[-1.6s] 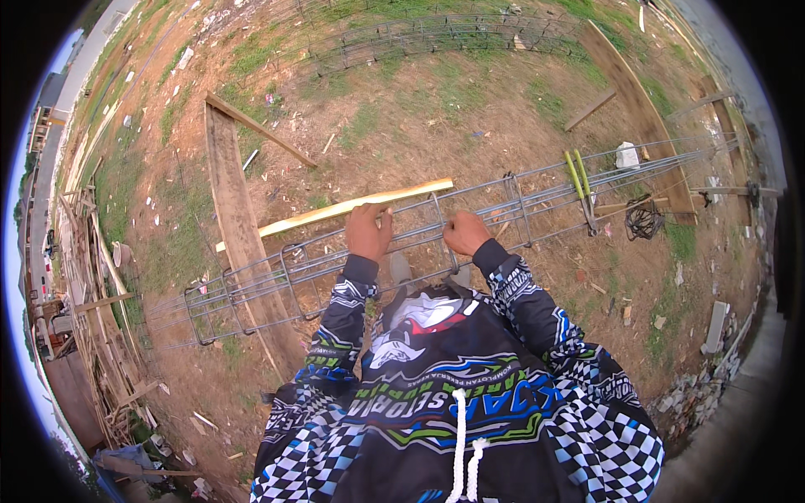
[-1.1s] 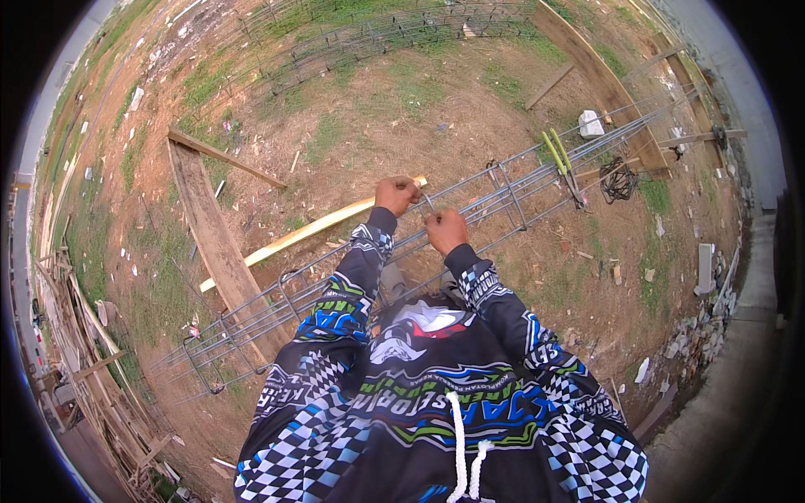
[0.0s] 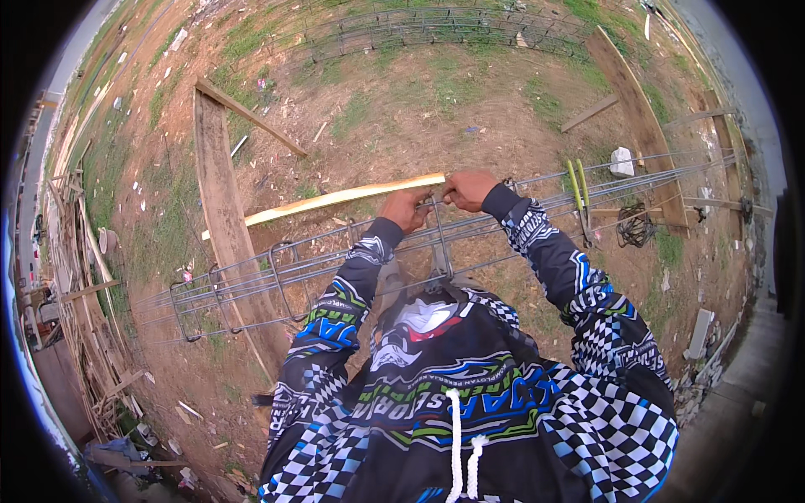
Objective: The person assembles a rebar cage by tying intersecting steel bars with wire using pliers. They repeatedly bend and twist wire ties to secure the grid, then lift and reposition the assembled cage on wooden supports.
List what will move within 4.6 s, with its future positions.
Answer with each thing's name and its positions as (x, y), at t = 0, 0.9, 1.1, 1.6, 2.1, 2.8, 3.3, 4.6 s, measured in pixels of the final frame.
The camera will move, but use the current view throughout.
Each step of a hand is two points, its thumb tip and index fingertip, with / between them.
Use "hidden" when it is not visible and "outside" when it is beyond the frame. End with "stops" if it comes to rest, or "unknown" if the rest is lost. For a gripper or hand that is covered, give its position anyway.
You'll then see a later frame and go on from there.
green-handled pliers: (581, 200) (581, 200) (581, 200) (581, 200) (581, 200) (581, 200) (581, 200) (466, 150)
left hand: (430, 211)/(428, 196) (424, 209)/(426, 194) (428, 207)/(429, 193) (431, 204)/(432, 194) (435, 205)/(437, 190) (438, 203)/(420, 175) (428, 185)/(423, 186) (424, 208)/(424, 185)
right hand: (448, 203)/(447, 197) (448, 207)/(449, 191) (447, 214)/(447, 189) (438, 211)/(436, 211) (450, 210)/(453, 204) (431, 174)/(426, 172) (449, 182)/(455, 179) (466, 142)/(464, 127)

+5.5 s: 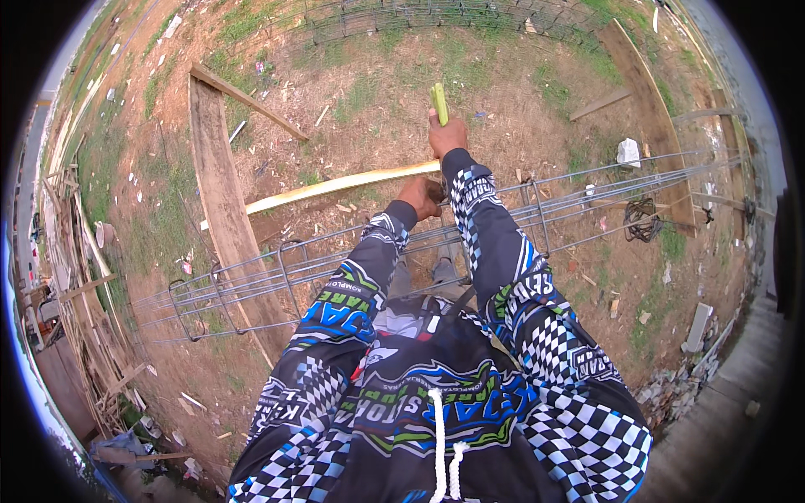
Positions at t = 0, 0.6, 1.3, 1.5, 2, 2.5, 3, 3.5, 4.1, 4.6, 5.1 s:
green-handled pliers: (441, 116) (487, 155) (505, 222) (487, 205) (477, 115) (468, 119) (500, 134) (456, 158) (588, 304) (637, 318) (648, 270)
left hand: (439, 212)/(440, 197) (452, 173)/(437, 133) (526, 231)/(495, 229) (531, 220)/(505, 219) (521, 111)/(493, 115) (515, 120)/(479, 112) (530, 134)/(502, 137) (483, 125)/(475, 143) (581, 307)/(582, 288) (625, 218)/(621, 205) (634, 216)/(635, 200)
right hand: (431, 116)/(436, 126) (458, 146)/(466, 142) (438, 211)/(448, 190) (439, 209)/(440, 203) (457, 139)/(448, 135) (428, 147)/(445, 129) (468, 168)/(477, 153) (444, 165)/(470, 148) (584, 301)/(571, 289) (637, 329)/(636, 297) (653, 266)/(652, 259)

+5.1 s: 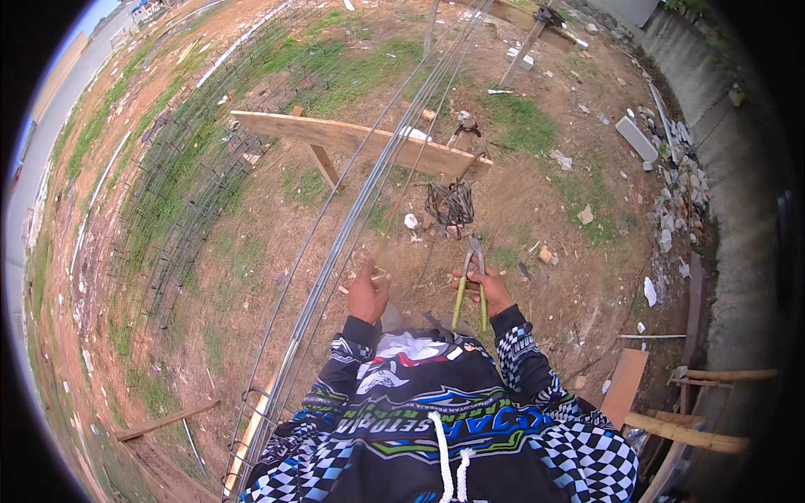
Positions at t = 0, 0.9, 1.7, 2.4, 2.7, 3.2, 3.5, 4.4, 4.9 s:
green-handled pliers: (473, 279) (464, 90) (351, 146) (352, 135) (352, 135) (352, 135) hidden hidden hidden
left hand: (383, 277)/(370, 260) (424, 244)/(416, 243) (431, 328)/(429, 332) (505, 214)/(501, 218) (557, 162)/(549, 164) (526, 120)/(519, 124) (540, 51)/(536, 57) (545, 19)/(543, 21) (560, 9)/(555, 8)
right hand: (470, 274)/(470, 259) (461, 95)/(450, 89) (347, 142)/(328, 129) (558, 295)/(557, 297) (573, 209)/(570, 211) (565, 134)/(566, 139) (568, 65)/(567, 70) (548, 21)/(542, 21) (555, 4)/(550, 11)

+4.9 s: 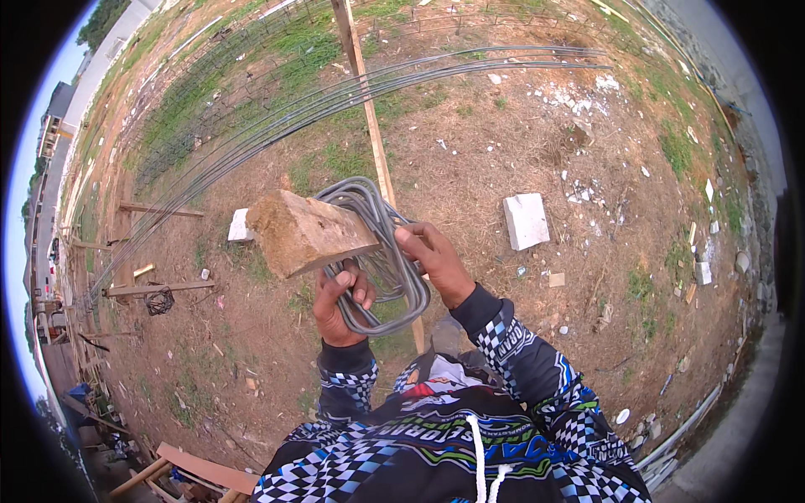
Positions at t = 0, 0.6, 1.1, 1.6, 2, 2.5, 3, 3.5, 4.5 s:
bundle of steel stirrups: (371, 255) (343, 265) (520, 123) (473, 91) (500, 48) (572, 41) (632, 63) (615, 64) (554, 47)
long rebar cage: (245, 151) (245, 151) (245, 151) (245, 151) (245, 151) (245, 151) (245, 151) (503, 115) (349, 91)
left hand: (339, 275)/(344, 253) (304, 322)/(255, 256) (496, 187)/(385, 124) (463, 96)/(447, 86) (504, 55)/(490, 42) (560, 50)/(554, 49) (572, 64)/(557, 51) (550, 72)/(543, 83) (509, 39)/(500, 44)
right hand: (398, 236)/(399, 235) (344, 242)/(340, 213) (516, 136)/(451, 115) (473, 81)/(447, 100) (514, 69)/(470, 71) (596, 56)/(568, 48) (630, 68)/(627, 71) (611, 67)/(608, 70) (540, 51)/(537, 60)

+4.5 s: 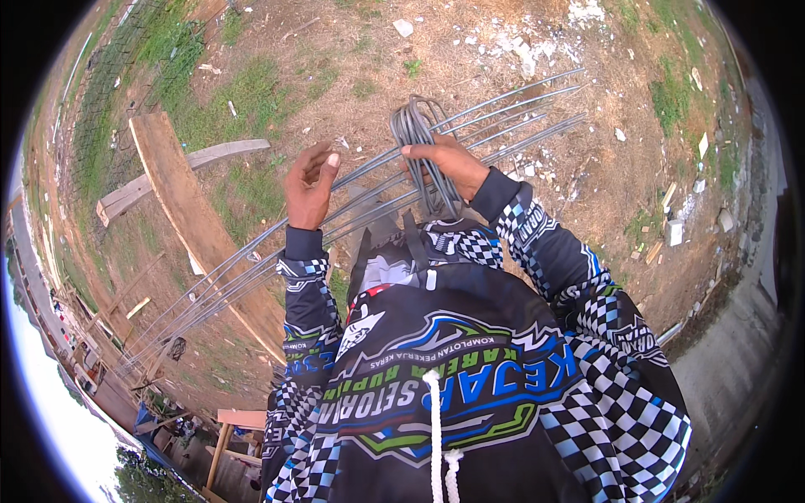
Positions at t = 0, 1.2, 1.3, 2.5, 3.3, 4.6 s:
bundle of steel stirrups: (426, 156) (260, 278) (262, 279) (212, 310) (182, 323) (181, 323)
bundle of steel stirrups: (293, 393) (293, 393) (293, 393) (293, 393) hidden (306, 362)
long rebar cage: (346, 205) (346, 205) (346, 205) (233, 281) (222, 274) (196, 324)
left hand: (336, 159)/(331, 149) (268, 277)/(268, 260) (268, 277)/(268, 260) (219, 315)/(221, 305) (180, 325)/(177, 327) (314, 384)/(308, 387)
right hand: (402, 155)/(401, 159) (238, 258)/(262, 236) (242, 247)/(265, 225) (298, 251)/(313, 251) (329, 203)/(338, 204) (265, 354)/(278, 342)

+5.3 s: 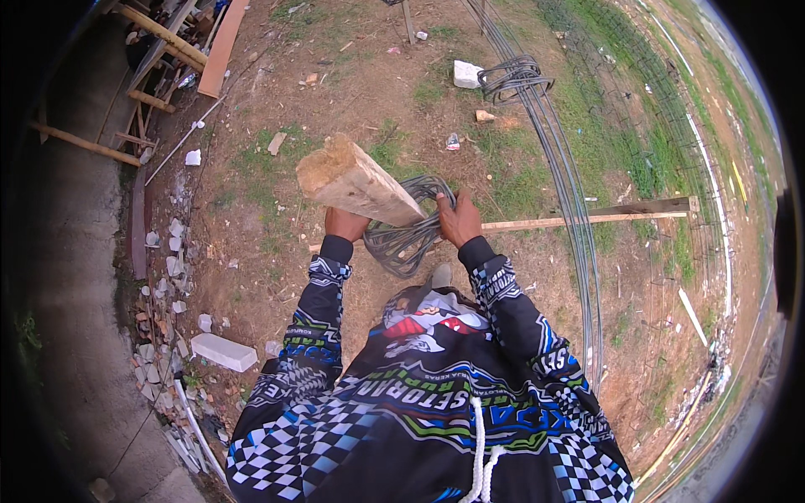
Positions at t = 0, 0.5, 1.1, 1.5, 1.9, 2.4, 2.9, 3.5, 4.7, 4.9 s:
bundle of steel stirrups: (407, 226) (394, 224) (371, 221) (322, 180) (571, 265) (624, 371) (585, 492) (559, 480) (563, 454) (563, 457)
left hand: (370, 212)/(360, 193) (363, 226)/(361, 200) (327, 183)/(346, 184) (286, 208)/(277, 147) (534, 279)/(528, 248) (607, 351)/(609, 355) (575, 377)/(566, 374) (546, 307)/(533, 305) (516, 296)/(505, 295) (519, 290)/(510, 292)
right hand: (438, 195)/(453, 203) (417, 191)/(426, 182) (436, 167)/(429, 183) (490, 85)/(440, 113) (675, 222)/(610, 198) (634, 370)/(628, 360) (585, 494)/(586, 489) (559, 480)/(558, 478) (564, 455)/(563, 453) (561, 459)/(561, 457)

